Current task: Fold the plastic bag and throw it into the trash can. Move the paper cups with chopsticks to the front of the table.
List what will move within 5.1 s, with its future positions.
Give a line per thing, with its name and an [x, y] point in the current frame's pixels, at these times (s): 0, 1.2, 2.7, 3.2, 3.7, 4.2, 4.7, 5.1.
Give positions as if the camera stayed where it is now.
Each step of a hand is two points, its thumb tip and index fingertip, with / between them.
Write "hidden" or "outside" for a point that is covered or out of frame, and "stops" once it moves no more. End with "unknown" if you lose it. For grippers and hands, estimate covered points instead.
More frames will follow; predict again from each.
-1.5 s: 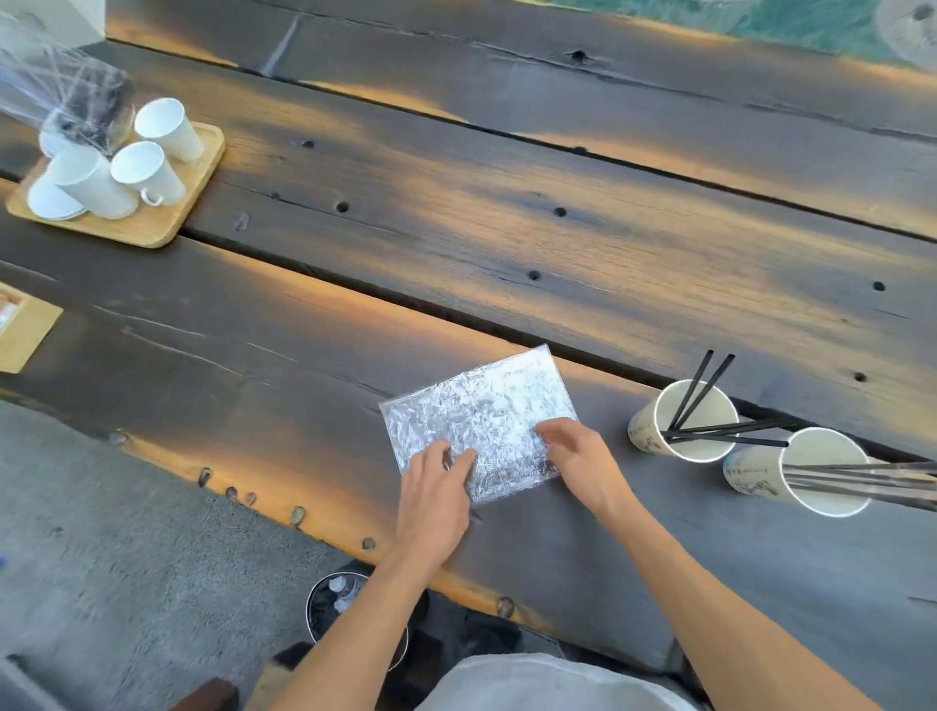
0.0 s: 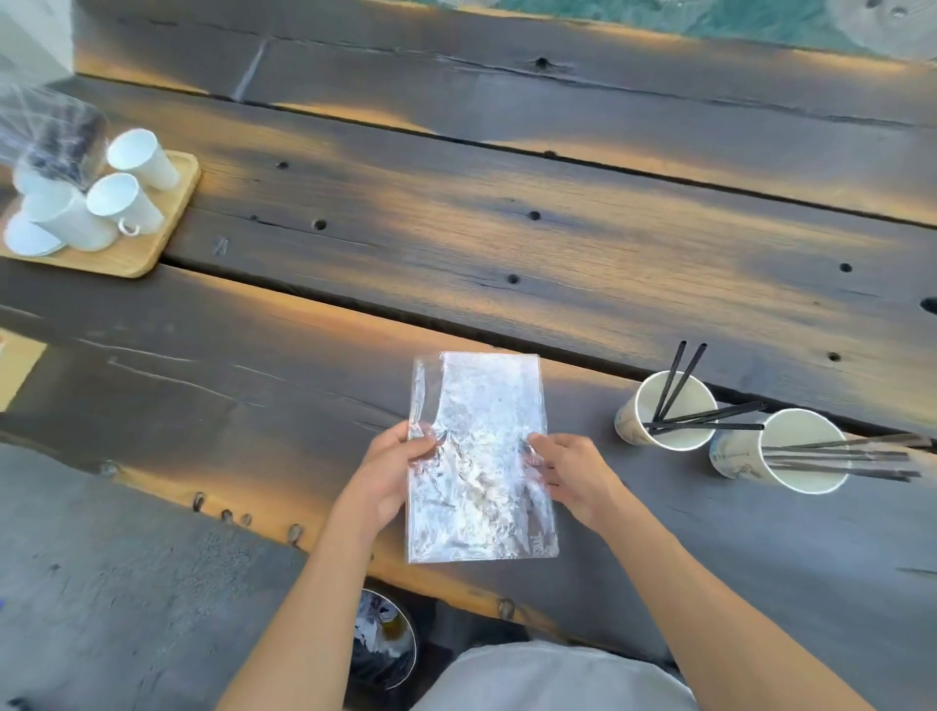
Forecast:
clear plastic bag: [482, 457] [495, 536] [366, 652] [394, 608] [381, 626] [381, 626] hidden hidden
left hand: [437, 444]/[443, 439] [339, 536]/[343, 540] outside [393, 654]/[400, 651] [385, 661]/[393, 655] outside [75, 620]/outside [875, 433]/[804, 229]
right hand: [529, 437]/[528, 452] [565, 490]/[541, 507] [331, 628]/[339, 639] [347, 591]/[348, 599] [350, 603]/[344, 601] [168, 647]/[160, 591] [156, 567]/[147, 316] outside

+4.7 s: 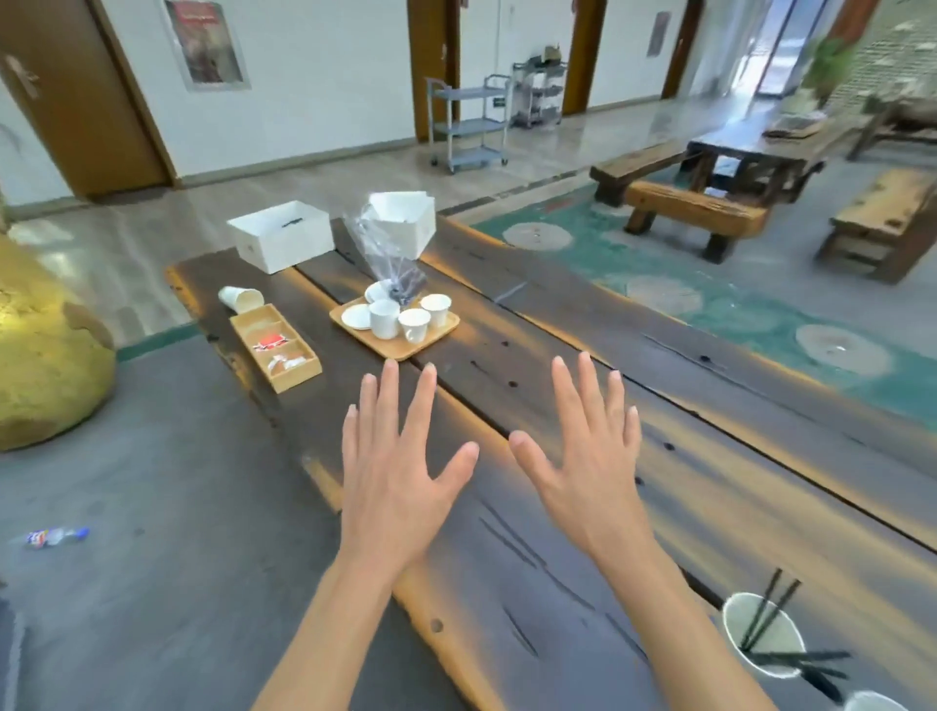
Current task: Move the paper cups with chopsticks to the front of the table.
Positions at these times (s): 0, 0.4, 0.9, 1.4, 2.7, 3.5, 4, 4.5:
paper cup with black chopsticks: [761, 639] [761, 639] [761, 639] [761, 639] [767, 626] [836, 460] [837, 433] [839, 432]
paper cup with wrapped chopsticks: [874, 702] [874, 702] [874, 702] [874, 702] outside outside outside outside
left hand: [470, 441]/[424, 362] [859, 541]/[815, 423] outside [829, 628]/[765, 519] [797, 679]/[768, 599] [866, 491]/[833, 444] [863, 455]/[831, 417] [860, 456]/[831, 416]
right hand: [519, 433]/[559, 357] [927, 555]/outside outside outside outside [926, 526]/outside [914, 482]/outside [905, 482]/outside

